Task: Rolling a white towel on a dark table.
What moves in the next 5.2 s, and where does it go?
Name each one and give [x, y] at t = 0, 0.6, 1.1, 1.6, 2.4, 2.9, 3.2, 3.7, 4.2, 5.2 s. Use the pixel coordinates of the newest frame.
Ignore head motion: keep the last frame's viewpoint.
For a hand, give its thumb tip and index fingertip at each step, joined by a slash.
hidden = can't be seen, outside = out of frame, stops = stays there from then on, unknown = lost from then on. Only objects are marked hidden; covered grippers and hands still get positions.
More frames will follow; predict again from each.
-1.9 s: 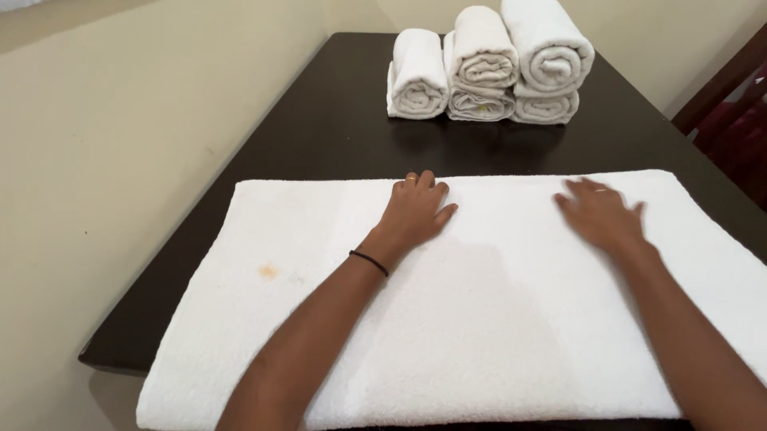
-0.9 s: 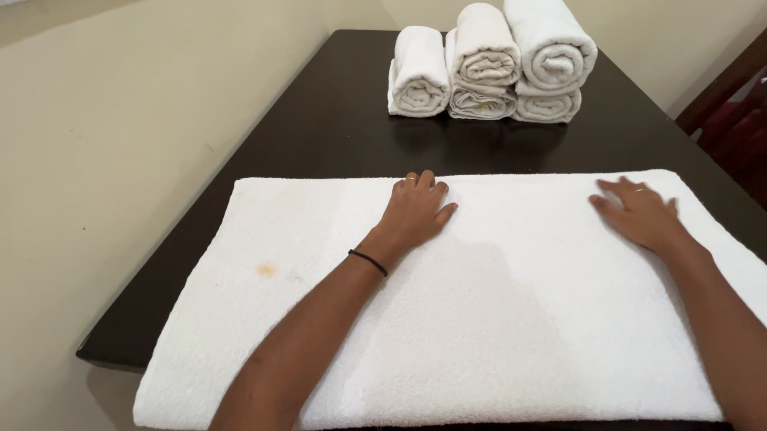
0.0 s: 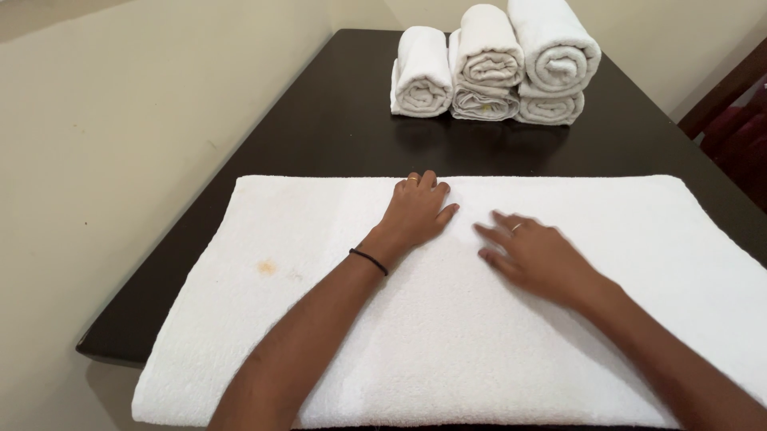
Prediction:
large white towel with a small stain: [465, 287] [465, 287] [465, 287] [469, 298] [461, 198] stops
left hand: [454, 207]/[441, 193] [434, 198]/[452, 189] [459, 222]/[458, 210] [407, 368]/[389, 314] [428, 216]/[401, 194] stops
right hand: [487, 254]/[482, 228] [532, 226]/[496, 200] [537, 240]/[534, 216] [594, 361]/[611, 311] [555, 219]/[555, 197] [629, 222]/[646, 206] [550, 230]/[551, 207] [634, 216]/[646, 200] [514, 247]/[509, 221] [541, 236]/[534, 215]

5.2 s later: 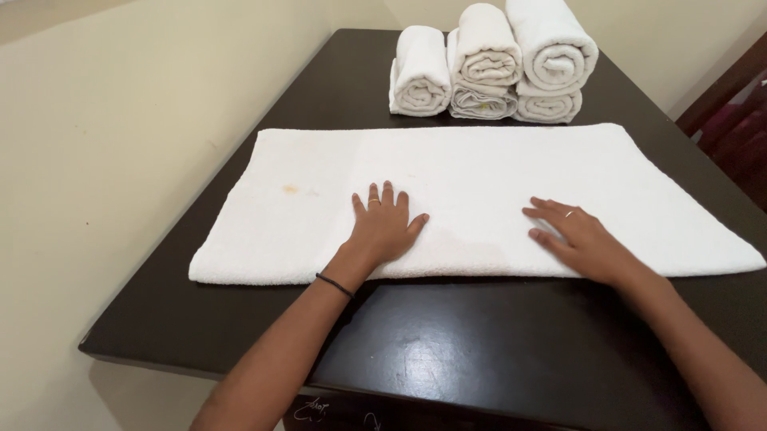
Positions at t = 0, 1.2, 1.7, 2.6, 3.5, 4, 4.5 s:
large white towel with a small stain: [457, 199] [457, 199] [455, 202] [492, 202] [525, 206] [535, 205] [538, 210]
left hand: [424, 218]/[400, 194] [389, 212]/[366, 184] [255, 197]/[228, 204] [382, 173]/[375, 160] [551, 245]/[534, 229] [422, 165]/[423, 154] [380, 165]/[358, 153]
right hand: [536, 230]/[529, 210] [548, 227]/[548, 204] [548, 228]/[549, 206] [550, 230]/[549, 206] [623, 211]/[633, 204] [506, 253]/[493, 248] [500, 279]/[497, 254]

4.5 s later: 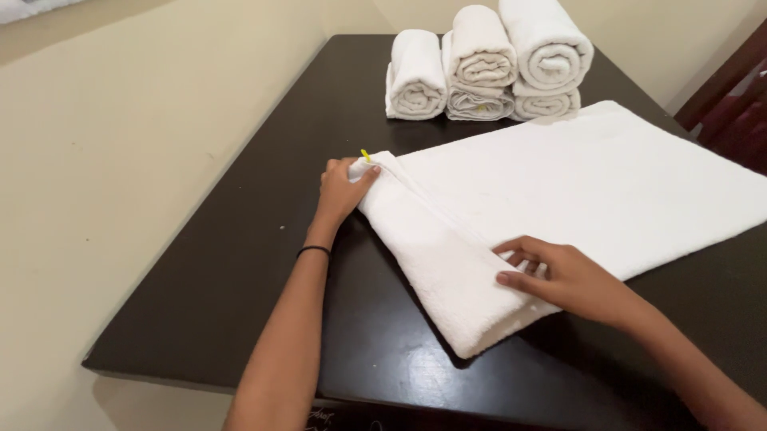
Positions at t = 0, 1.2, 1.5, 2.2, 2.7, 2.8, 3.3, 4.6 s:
large white towel with a small stain: [533, 210] [550, 238] [548, 240] stops
left hand: [377, 170]/[355, 159] [395, 184]/[383, 189] [395, 186]/[382, 187] [385, 180]/[374, 188] [394, 178]/[380, 183] [396, 182]/[382, 184] [406, 184]/[394, 182] [404, 190]/[393, 187]
right hand: [498, 278]/[494, 254] [588, 332]/[585, 340] [583, 341]/[577, 369] [555, 377]/[553, 386] [555, 369]/[571, 374] [550, 367]/[564, 375] [544, 371]/[564, 387] [507, 408]/[513, 380]

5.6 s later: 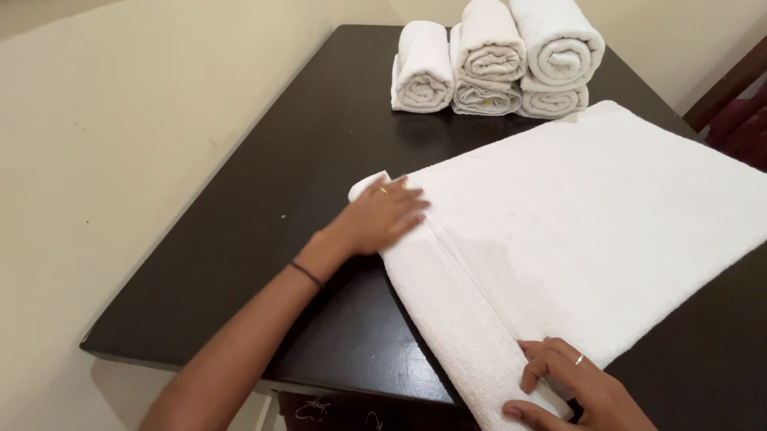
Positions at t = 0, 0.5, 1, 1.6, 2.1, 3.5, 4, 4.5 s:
large white towel with a small stain: [555, 242] [558, 244] [564, 245] [588, 250] [602, 254] [607, 251] [605, 252] [612, 255]
left hand: [422, 220]/[429, 205] [402, 191]/[401, 189] [386, 178]/[397, 195] [415, 200]/[419, 182] [455, 185]/[446, 185] [459, 192]/[433, 189] [457, 189]/[434, 193] [455, 186]/[441, 180]
right hand: [514, 409]/[530, 392] [522, 394]/[520, 381] [633, 412]/[629, 400] [673, 362]/[676, 358] unknown

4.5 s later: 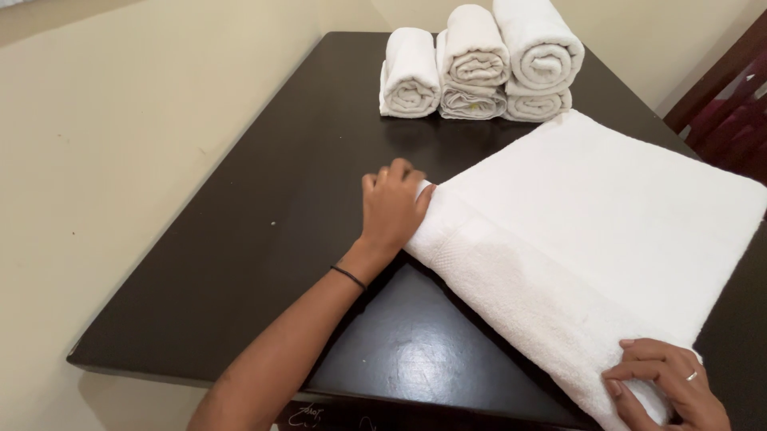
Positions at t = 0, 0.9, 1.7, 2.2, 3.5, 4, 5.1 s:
large white towel with a small stain: [587, 256] [579, 254] [582, 241] [579, 261] [484, 238] [483, 213] [484, 226]
left hand: [436, 191]/[422, 186] [437, 200]/[436, 191] [421, 244]/[425, 190] [402, 264]/[404, 239] [402, 310]/[364, 249] [480, 241]/[446, 219] [469, 238]/[447, 251]
right hand: [607, 385]/[615, 379] [570, 415]/[606, 362] [634, 334]/[678, 316] [675, 344]/[699, 336] [617, 356]/[622, 319] [535, 227]/[564, 224] [516, 233]/[522, 243]

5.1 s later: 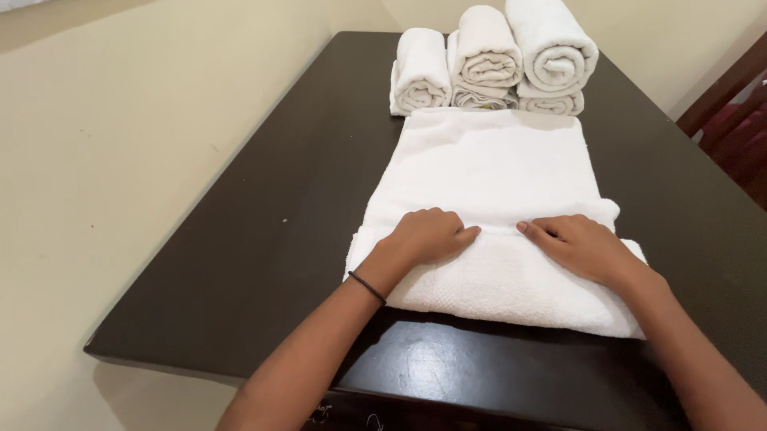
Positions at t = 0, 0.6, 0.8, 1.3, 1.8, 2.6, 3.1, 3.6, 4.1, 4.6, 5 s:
large white towel with a small stain: [491, 221] [488, 223] [487, 223] [490, 222] [491, 228] [493, 258] [498, 260] [500, 219] [496, 201] stops
left hand: [476, 234]/[454, 246] [488, 231]/[454, 247] [476, 230]/[436, 252] [467, 226]/[431, 245] [462, 237]/[418, 250] [404, 281]/[394, 273] [319, 328]/[370, 274] [358, 237]/[369, 236] [379, 177]/[364, 212] [373, 151]/[378, 170] [427, 203]/[421, 183]
right hand: [523, 228]/[529, 239] [520, 231]/[526, 244] [519, 231]/[524, 243] [519, 232]/[528, 237] [541, 221]/[557, 248] [590, 288]/[595, 281] [666, 416]/[653, 321] [646, 255]/[653, 270] [604, 212]/[614, 226] [628, 189]/[619, 209] [607, 200]/[608, 223]

